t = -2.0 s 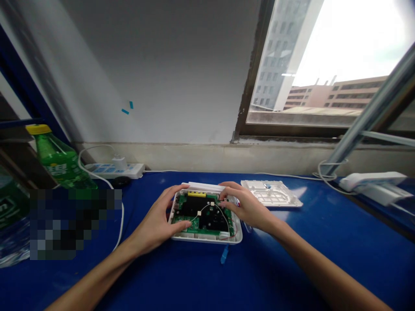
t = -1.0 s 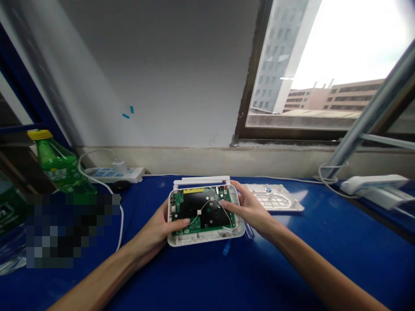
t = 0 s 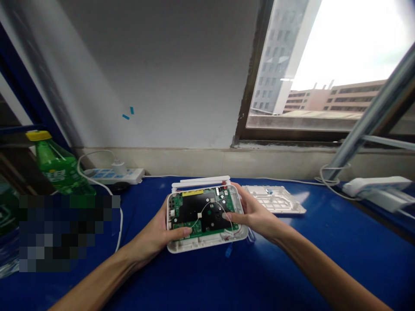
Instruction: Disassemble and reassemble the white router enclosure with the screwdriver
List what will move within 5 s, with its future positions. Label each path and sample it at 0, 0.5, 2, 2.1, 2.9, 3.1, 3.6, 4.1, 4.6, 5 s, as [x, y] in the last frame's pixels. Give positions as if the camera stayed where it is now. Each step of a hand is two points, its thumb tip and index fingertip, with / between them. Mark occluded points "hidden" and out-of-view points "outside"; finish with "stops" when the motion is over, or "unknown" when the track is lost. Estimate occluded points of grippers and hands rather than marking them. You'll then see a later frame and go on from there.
white perforated router cover: [276, 200] [276, 200] [280, 199] [281, 195] [182, 181] [172, 176] [175, 183] [190, 189] [192, 196] [191, 202]
blue fiber connector: [228, 251] [228, 251] [228, 251] [228, 251] [228, 251] [228, 251] [223, 244] [220, 196] [218, 200] [217, 201]
left hand: [193, 228]/[186, 194] [189, 209]/[186, 197] [224, 245]/[226, 206] [225, 245]/[226, 202] [183, 181]/[192, 176] [173, 176]/[177, 172] [179, 186]/[180, 179] [175, 178]/[183, 173] [175, 183]/[184, 175] [176, 196]/[185, 182]
right hand: [226, 216]/[221, 184] [233, 198]/[235, 201] [271, 216]/[263, 185] [268, 207]/[263, 182] [204, 205]/[205, 169] [225, 207]/[224, 206] [228, 245]/[227, 240] [224, 198]/[223, 205] [224, 203]/[220, 201] [226, 205]/[221, 206]

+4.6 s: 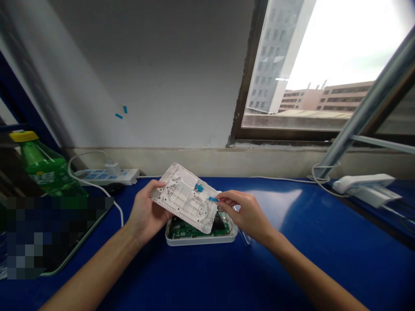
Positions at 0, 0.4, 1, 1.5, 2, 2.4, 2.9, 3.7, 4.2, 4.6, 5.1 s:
white perforated router cover: [185, 198] [185, 203] [192, 207] [191, 210] [189, 211] [190, 211] [189, 212] [186, 211] [185, 210] [185, 212] [187, 208]
left hand: [170, 183]/[179, 175] [171, 197]/[181, 183] [180, 197]/[188, 185] [181, 197]/[188, 179] [180, 195]/[187, 178] [180, 195]/[187, 178] [181, 195]/[187, 178] [179, 192]/[186, 175] [178, 192]/[186, 177] [179, 193]/[187, 177] [172, 178]/[190, 176]

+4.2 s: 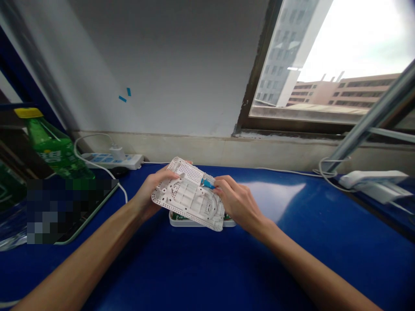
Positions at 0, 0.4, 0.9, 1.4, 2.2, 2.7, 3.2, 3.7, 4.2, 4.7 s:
white perforated router cover: [189, 194] [189, 195] [191, 191] [199, 181] [201, 194] [213, 190] [208, 189] [194, 213] [198, 214] [203, 201]
left hand: [183, 175]/[190, 162] [184, 176]/[191, 162] [177, 161]/[195, 161] [209, 199]/[214, 180] [198, 198]/[221, 188] [204, 208]/[204, 169] [191, 182]/[190, 163] [196, 187]/[191, 166] [189, 168]/[198, 170] [187, 179]/[188, 179]
right hand: [215, 189]/[213, 188] [215, 188]/[214, 188] [216, 186]/[213, 187] [216, 186]/[216, 184] [226, 181]/[219, 174] [235, 180]/[231, 171] [227, 206]/[218, 182] [217, 217]/[217, 183] [217, 240]/[207, 187] [209, 221]/[210, 185]

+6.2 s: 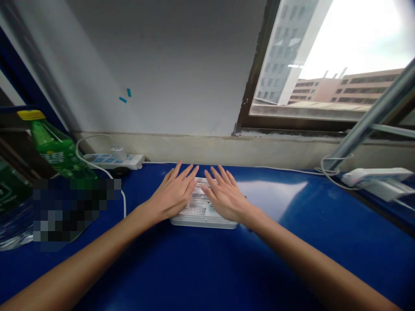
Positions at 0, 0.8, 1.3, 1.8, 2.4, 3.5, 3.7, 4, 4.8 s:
clear-handled screwdriver: [250, 228] [250, 228] [247, 207] [245, 194] [230, 199] [233, 183] stops
left hand: [197, 181]/[198, 168] [187, 156]/[192, 152] [222, 232]/[225, 190] [225, 228]/[220, 186] [220, 198]/[220, 196] [207, 189]/[214, 186] [208, 189]/[214, 186] [206, 184]/[212, 182] [207, 186]/[211, 184]
right hand: [203, 182]/[207, 169] [227, 169]/[224, 164] [244, 217]/[247, 205] [246, 204]/[241, 190] [234, 211]/[224, 197] [237, 186]/[231, 181] [235, 189]/[228, 186] [236, 185]/[229, 182] [232, 191]/[223, 185]

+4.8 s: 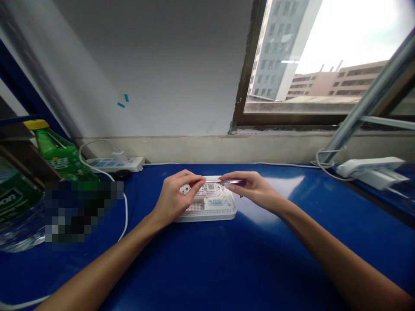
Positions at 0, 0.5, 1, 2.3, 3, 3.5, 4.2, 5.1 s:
white perforated router cover: [206, 198] [206, 198] [206, 198] [206, 198] [206, 198] [206, 198] [206, 198] [207, 207]
clear-handled screwdriver: [226, 181] [221, 192] [224, 192] [260, 185] [253, 179] [246, 181] [231, 171] [230, 174]
small black screw: hidden hidden hidden [240, 194] [231, 181] [224, 184] hidden hidden
left hand: [204, 183]/[208, 181] [212, 193]/[215, 191] [216, 197]/[218, 195] [212, 201]/[215, 192] [213, 201]/[216, 191] [214, 201]/[217, 192] [214, 202]/[217, 191] [218, 226]/[216, 186]
right hand: [227, 186]/[220, 181] [222, 197]/[219, 193] [220, 199]/[220, 194] [258, 188]/[252, 190] [248, 180]/[243, 182] [241, 185]/[235, 185] [231, 178]/[236, 165] [225, 178]/[225, 162]

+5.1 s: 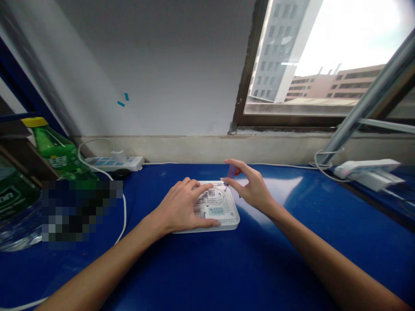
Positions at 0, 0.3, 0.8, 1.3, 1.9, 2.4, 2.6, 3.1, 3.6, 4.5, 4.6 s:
left hand: [217, 226]/[216, 186] [216, 226]/[216, 189] [216, 228]/[218, 193] stops
right hand: [225, 178]/[225, 162] [231, 174]/[223, 160] [228, 173]/[222, 160] [227, 171]/[221, 162] [222, 174]/[220, 167] [223, 173]/[221, 167] [229, 170]/[220, 158] [228, 172]/[220, 162] [227, 174]/[220, 162] stops

